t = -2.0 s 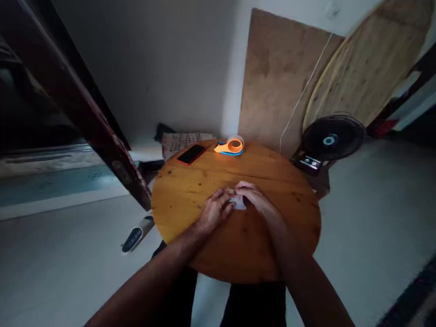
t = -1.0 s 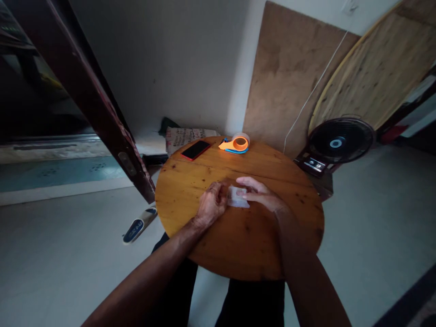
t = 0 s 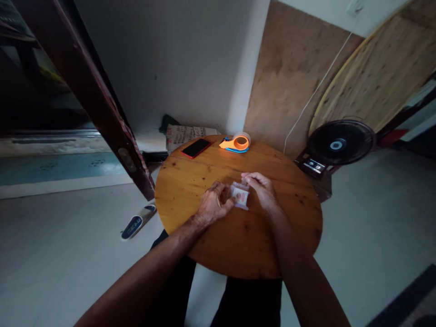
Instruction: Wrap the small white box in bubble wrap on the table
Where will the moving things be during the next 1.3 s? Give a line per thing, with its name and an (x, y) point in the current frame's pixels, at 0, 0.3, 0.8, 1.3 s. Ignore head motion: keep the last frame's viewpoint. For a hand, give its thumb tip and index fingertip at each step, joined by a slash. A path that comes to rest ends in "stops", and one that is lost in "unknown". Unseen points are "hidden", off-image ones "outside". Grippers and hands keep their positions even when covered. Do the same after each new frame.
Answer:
left hand: (233, 198)/(230, 189) (235, 199)/(231, 188) (235, 201)/(235, 197) (237, 205)/(234, 202)
right hand: (247, 177)/(245, 179) (255, 174)/(253, 177) (259, 173)/(258, 176) (267, 170)/(266, 173)

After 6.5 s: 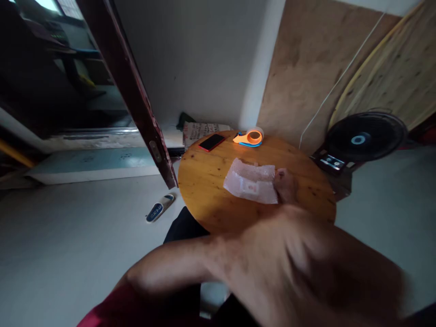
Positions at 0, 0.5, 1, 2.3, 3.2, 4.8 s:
bubble wrap sheet: (251, 181) (249, 182) (259, 189) (252, 191) (252, 193) (249, 183)

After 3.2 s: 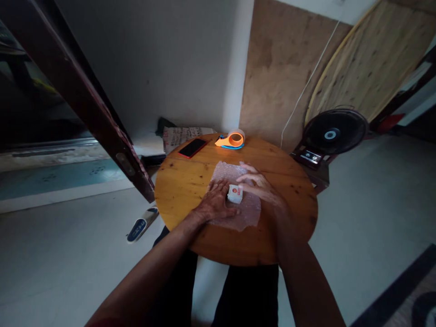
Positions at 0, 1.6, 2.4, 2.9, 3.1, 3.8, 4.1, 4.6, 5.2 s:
small white box with red logo: (235, 193) (235, 193) (235, 193) (235, 193) (235, 193) (235, 193) (273, 177) (271, 167) (243, 184)
bubble wrap sheet: (236, 198) (233, 188) (230, 190) (235, 189) (232, 190) stops
left hand: (239, 213)/(231, 183) (238, 211)/(229, 183) (235, 212)/(229, 183) (234, 209)/(227, 182) (232, 208)/(226, 179) (244, 217)/(240, 190) (245, 219)/(241, 191) (244, 218)/(241, 191) (238, 206)/(238, 187)
right hand: (243, 183)/(240, 181) (239, 208)/(240, 181) (243, 187)/(243, 179) (243, 202)/(241, 185) (243, 204)/(240, 183) (242, 202)/(241, 184) (269, 180)/(274, 170) (268, 172)/(269, 165) (244, 185)/(243, 179)

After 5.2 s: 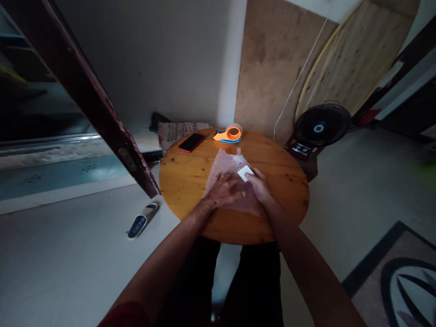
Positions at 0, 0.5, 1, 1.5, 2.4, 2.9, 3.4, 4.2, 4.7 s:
small white box with red logo: (246, 174) (237, 180) (236, 180) (236, 180) hidden hidden hidden hidden hidden
bubble wrap sheet: (232, 183) (231, 184) (232, 183) (232, 185) (237, 174) (237, 172) (237, 175) stops
left hand: (241, 194)/(240, 178) (227, 186)/(228, 181) (225, 186)/(228, 180) (221, 205)/(228, 193) (231, 179)/(229, 179) (235, 177)/(232, 177) (238, 180)/(233, 182) (238, 182)/(232, 183) (235, 180)/(233, 179)
right hand: (246, 175)/(244, 170) (237, 186)/(238, 170) (236, 186)/(235, 173) (237, 186)/(236, 172) (254, 182)/(247, 167) (244, 178)/(242, 177) (245, 179)/(245, 180) (245, 179)/(246, 180) (234, 190)/(233, 186)

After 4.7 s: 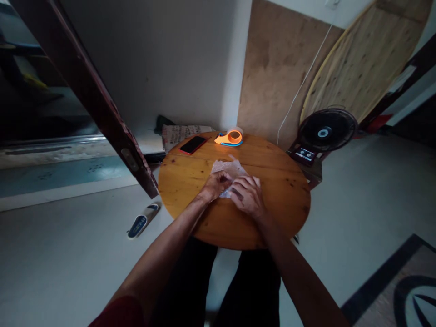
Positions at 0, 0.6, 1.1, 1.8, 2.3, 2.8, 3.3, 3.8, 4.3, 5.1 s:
left hand: (233, 183)/(230, 182) (214, 184)/(208, 184) (214, 189)/(205, 189) (232, 182)/(229, 185) (233, 189)/(235, 191) (233, 190)/(235, 191) (234, 189)/(237, 188) (235, 190)/(238, 189) (233, 189)/(236, 187) (236, 187)/(232, 186)
right hand: (231, 193)/(230, 189) (231, 191)/(229, 187) (231, 191)/(227, 186) (232, 191)/(230, 181) (235, 194)/(233, 179) (255, 189)/(257, 181) (249, 188)/(249, 191) (241, 182)/(240, 186) (239, 190)/(234, 190) (242, 193)/(239, 194)

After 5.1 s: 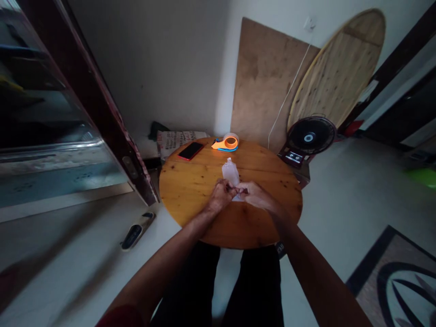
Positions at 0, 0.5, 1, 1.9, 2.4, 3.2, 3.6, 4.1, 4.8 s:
bubble wrap sheet: (232, 180) (235, 182) (236, 182) (235, 181) (236, 180) (236, 181) (233, 188) (235, 191) (233, 195)
left hand: (236, 190)/(232, 189) (236, 191)/(235, 182) (236, 191)/(236, 181) (236, 193)/(240, 190) (234, 193)/(240, 188) (234, 192)/(233, 185) (233, 190)/(231, 178) (230, 194)/(233, 186) (228, 196)/(234, 189)
right hand: (242, 195)/(240, 197) (247, 180)/(245, 182) (238, 179)/(236, 180) (235, 177)/(236, 177) (239, 176)/(241, 177) (239, 179)/(243, 180) (237, 187)/(234, 186) (240, 193)/(233, 191) (238, 198)/(233, 193)

